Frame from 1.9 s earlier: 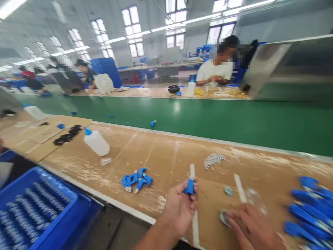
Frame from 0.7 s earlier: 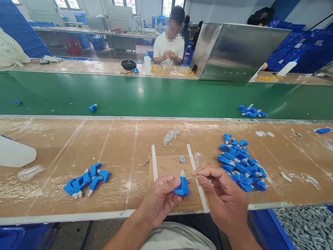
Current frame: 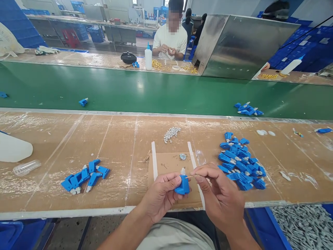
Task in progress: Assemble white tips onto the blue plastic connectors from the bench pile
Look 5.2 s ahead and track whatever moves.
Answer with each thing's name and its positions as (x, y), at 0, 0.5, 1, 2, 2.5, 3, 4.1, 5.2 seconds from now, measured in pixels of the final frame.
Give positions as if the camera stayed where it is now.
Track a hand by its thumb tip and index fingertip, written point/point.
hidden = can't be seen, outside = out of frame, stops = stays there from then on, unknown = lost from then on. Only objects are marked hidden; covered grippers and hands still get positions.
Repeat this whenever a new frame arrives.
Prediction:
blue plastic connector: (183, 184) (179, 181) (160, 169) (153, 164) (151, 164) (154, 164) (180, 174) (173, 177)
thin wooden stick: (191, 176) (199, 177) hidden hidden hidden hidden hidden hidden
small white tip: hidden hidden hidden hidden hidden hidden (190, 168) (192, 179)
left hand: (183, 178)/(188, 184) (178, 178)/(186, 178) (159, 169)/(165, 168) (156, 165)/(162, 164) (154, 166)/(160, 164) (157, 165)/(163, 163) (181, 167)/(182, 175) (188, 173)/(185, 181)
right hand: (199, 179)/(196, 178) (210, 177)/(208, 178) (192, 158)/(190, 158) (173, 137)/(175, 133) (172, 137)/(174, 134) unknown

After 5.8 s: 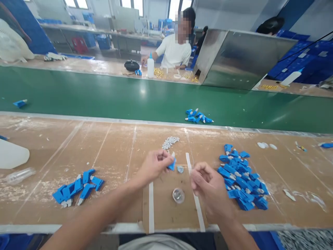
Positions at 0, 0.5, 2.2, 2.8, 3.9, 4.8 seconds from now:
blue plastic connector: (171, 163) (187, 167) (91, 105) stops
bunch of blue connectors: (198, 117) (198, 117) (193, 119) (189, 116) (216, 147) hidden
small white tip: (196, 177) (201, 160) hidden hidden hidden hidden
left hand: (176, 157)/(172, 161) (199, 157)/(200, 161) (200, 121)/(194, 113) (194, 114)/(191, 112) (216, 138)/(208, 139) (229, 138)/(222, 136)
right hand: (193, 174)/(197, 179) (216, 165)/(200, 153) (221, 140)/(220, 145) (192, 117)/(192, 115) (271, 150)/(262, 154) (263, 147)/(261, 143)

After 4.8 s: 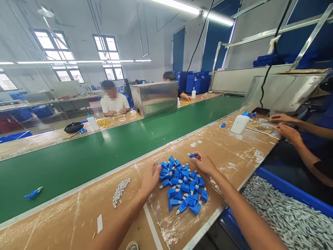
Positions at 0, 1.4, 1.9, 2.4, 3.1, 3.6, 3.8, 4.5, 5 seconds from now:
blue plastic connector: hidden (134, 240) (106, 245) (161, 249) outside outside outside outside outside
thin wooden stick: hidden hidden hidden (138, 245) outside outside outside hidden hidden
left hand: (163, 164)/(162, 162) outside/(109, 247) outside outside outside outside outside outside outside
right hand: (191, 155)/(190, 152) outside outside (140, 233)/(143, 233) outside outside (132, 246)/(129, 248) (119, 212)/(118, 218) (119, 218)/(117, 221)

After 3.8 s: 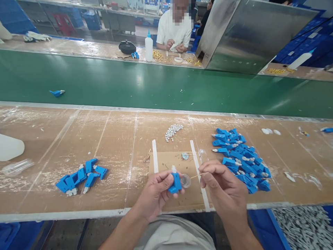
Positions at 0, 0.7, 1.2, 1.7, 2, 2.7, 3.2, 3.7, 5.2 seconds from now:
blue plastic connector: (175, 183) (166, 177) (167, 178) (175, 172) (177, 176) (176, 176) (167, 133) (135, 98) (135, 98)
small white tip: hidden hidden hidden (183, 163) (191, 172) (189, 176) hidden hidden hidden
left hand: (174, 174)/(182, 176) (158, 167)/(164, 166) (158, 168)/(164, 169) (175, 167)/(179, 164) (186, 174)/(184, 172) (187, 177)/(185, 176) (182, 124)/(180, 124) (210, 124)/(208, 121) (163, 166)/(162, 165)
right hand: (201, 173)/(199, 174) (169, 140)/(167, 144) (165, 145)/(162, 145) (186, 161)/(185, 166) (195, 172)/(192, 177) (191, 177)/(191, 181) (212, 166)/(210, 169) unknown

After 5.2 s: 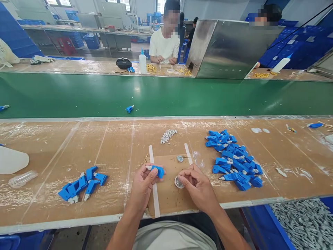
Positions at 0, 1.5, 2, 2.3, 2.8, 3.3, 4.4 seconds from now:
blue plastic connector: (158, 171) (177, 186) (166, 183) (156, 180) (151, 180) (148, 178) (174, 186)
thin wooden stick: hidden (183, 180) (182, 175) (185, 175) (183, 158) hidden hidden
left hand: (158, 169)/(158, 169) (176, 180)/(186, 185) (165, 178)/(174, 179) (155, 175)/(162, 175) (150, 174)/(158, 173) (147, 176)/(154, 173) (173, 181)/(182, 175)
right hand: (181, 176)/(179, 179) (192, 180)/(189, 182) (191, 176)/(190, 179) (196, 174)/(196, 180) (188, 165)/(184, 166) (170, 144)/(169, 147) (181, 173)/(181, 180)

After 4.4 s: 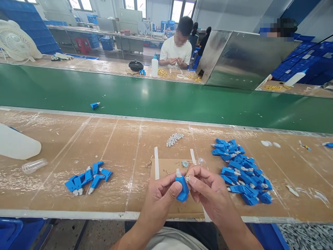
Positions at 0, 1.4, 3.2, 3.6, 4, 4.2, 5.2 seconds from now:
blue plastic connector: (182, 188) (185, 202) (161, 100) (158, 100) (156, 110) (141, 111) (141, 111)
small white tip: (187, 178) (192, 195) hidden hidden hidden hidden hidden
left hand: (181, 183)/(189, 178) (189, 190)/(190, 184) (147, 139)/(143, 132) (164, 100)/(162, 96) (175, 106)/(171, 102) unknown
right hand: (190, 177)/(189, 184) (206, 201)/(189, 199) unknown

